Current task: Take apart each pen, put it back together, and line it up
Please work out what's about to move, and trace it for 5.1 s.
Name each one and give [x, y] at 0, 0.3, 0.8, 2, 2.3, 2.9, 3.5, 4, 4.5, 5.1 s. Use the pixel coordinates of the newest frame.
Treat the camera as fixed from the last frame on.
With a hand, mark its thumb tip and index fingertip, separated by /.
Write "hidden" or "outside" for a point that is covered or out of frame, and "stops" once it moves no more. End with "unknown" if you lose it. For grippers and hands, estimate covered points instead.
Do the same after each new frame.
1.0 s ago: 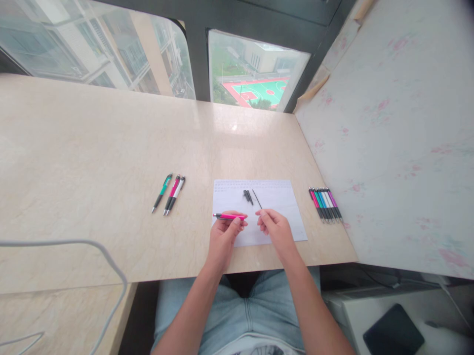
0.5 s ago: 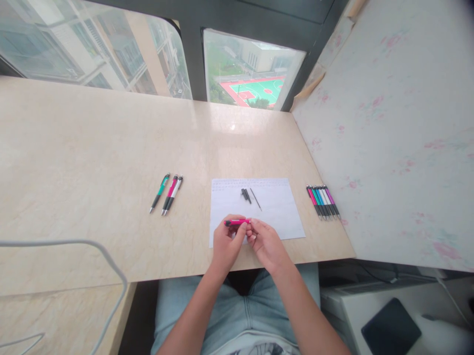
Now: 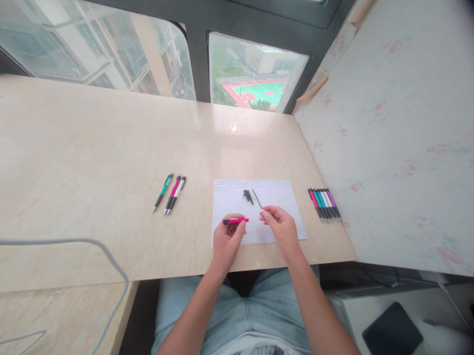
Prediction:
pink pen barrel: [236, 221] [236, 221] [237, 220] [272, 198] stops
small white clicker piece: [261, 211] [263, 199] hidden hidden hidden hidden hidden hidden hidden hidden
left hand: [245, 222]/[244, 220] [245, 223]/[244, 219] [246, 222]/[246, 223] [253, 228]/[255, 231] [253, 228]/[255, 231] [261, 238]/[260, 246] [260, 235]/[258, 244] [261, 235]/[258, 244] [257, 233]/[257, 240] [255, 232]/[255, 240]
right hand: [264, 212]/[262, 210] [266, 200]/[262, 200] [262, 212]/[258, 211] [278, 204]/[276, 210] [275, 206]/[274, 210] [266, 230]/[270, 244] [264, 229]/[266, 241] [263, 229]/[265, 241] [274, 210]/[274, 207] [278, 207]/[276, 214]

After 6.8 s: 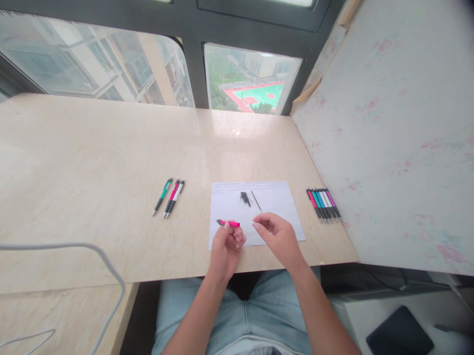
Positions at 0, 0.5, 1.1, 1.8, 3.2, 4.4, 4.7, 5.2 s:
thin ink refill: [256, 201] [256, 201] [256, 201] [255, 202] [258, 229] [251, 225] [255, 224] [256, 225]
left hand: [229, 222]/[235, 233] [235, 225]/[240, 230] [233, 224]/[239, 229] [234, 224]/[240, 228] [240, 227]/[245, 230] [240, 226]/[243, 224] stops
right hand: [256, 224]/[254, 223] [249, 230]/[245, 232] [262, 214]/[263, 211] [262, 209]/[262, 210] [274, 232]/[272, 237] [254, 239]/[256, 220] [262, 220]/[260, 215] [257, 202]/[254, 204]

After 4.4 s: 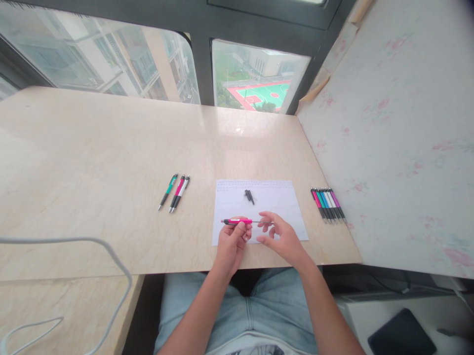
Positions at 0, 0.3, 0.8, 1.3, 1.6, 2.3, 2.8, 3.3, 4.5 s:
small metal spring: [261, 199] [261, 199] [260, 200] [282, 217] [280, 221] [280, 220] [275, 220] [268, 221] [269, 220]
right hand: [259, 236]/[261, 217] [267, 218]/[265, 213] [262, 200]/[258, 202] [283, 219]/[281, 216] [286, 224]/[282, 224] [285, 223]/[282, 223] [278, 224]/[274, 223] [269, 223]/[268, 223] [261, 204]/[261, 205]

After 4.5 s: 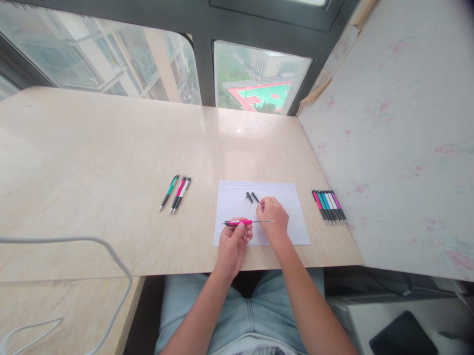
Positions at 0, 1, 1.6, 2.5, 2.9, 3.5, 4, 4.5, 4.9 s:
black inner pen tube: [256, 198] [267, 196] [277, 207] [265, 224] [262, 224] [264, 226] stops
right hand: [262, 205]/[261, 207] [273, 202]/[271, 202] [284, 211]/[281, 209] [273, 226]/[270, 224] [269, 226]/[267, 225] [271, 224]/[267, 225] [269, 226]/[267, 226] [270, 222]/[272, 237] [271, 221]/[274, 239]

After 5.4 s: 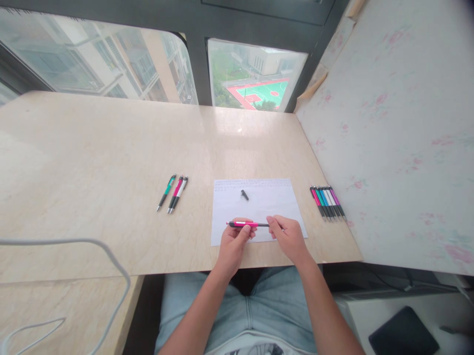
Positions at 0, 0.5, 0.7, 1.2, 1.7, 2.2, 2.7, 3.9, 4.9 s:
black rubber pen grip: [245, 195] [245, 195] [245, 195] [245, 195] [246, 195] [285, 212] [281, 223] [260, 223] [257, 222]
right hand: [269, 218]/[272, 236] [267, 220]/[270, 236] [266, 220]/[272, 238] [275, 204]/[267, 215] [251, 201]/[250, 199] [285, 218]/[287, 215] [284, 227]/[286, 221] [265, 226]/[264, 223] [249, 204]/[245, 205]

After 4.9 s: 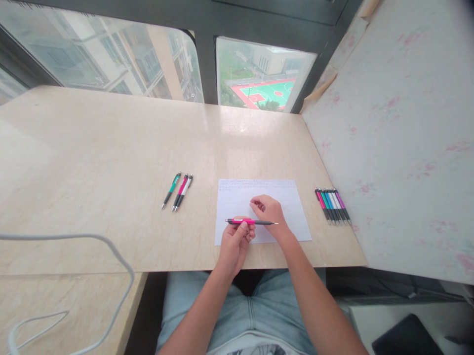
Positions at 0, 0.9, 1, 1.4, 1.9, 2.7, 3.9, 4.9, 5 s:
pink pen barrel: [241, 222] [243, 222] [244, 222] [245, 222] [245, 222] [245, 222] [246, 215] [281, 219] [285, 217]
black rubber pen grip: [264, 223] [266, 223] [267, 224] [267, 223] [267, 225] [267, 226] [262, 236] [270, 237] [275, 235]
silver pen tip cone: [251, 201] [281, 225] [278, 226] [278, 225] [277, 227] [276, 227] [269, 244] [265, 247] [270, 245]
left hand: [247, 223]/[249, 221] [249, 224]/[249, 220] [250, 223]/[251, 221] [250, 224]/[252, 221] [250, 224]/[252, 221] [251, 224]/[253, 222] [255, 228]/[258, 226] [264, 231]/[267, 230] [256, 228]/[260, 227]
right hand: [253, 205]/[250, 205] [282, 227]/[279, 224] [278, 228]/[276, 225] [277, 227]/[275, 225] [277, 224]/[274, 226] [276, 226]/[275, 231] [270, 232]/[267, 248] [280, 222]/[287, 204] [285, 218]/[293, 204]

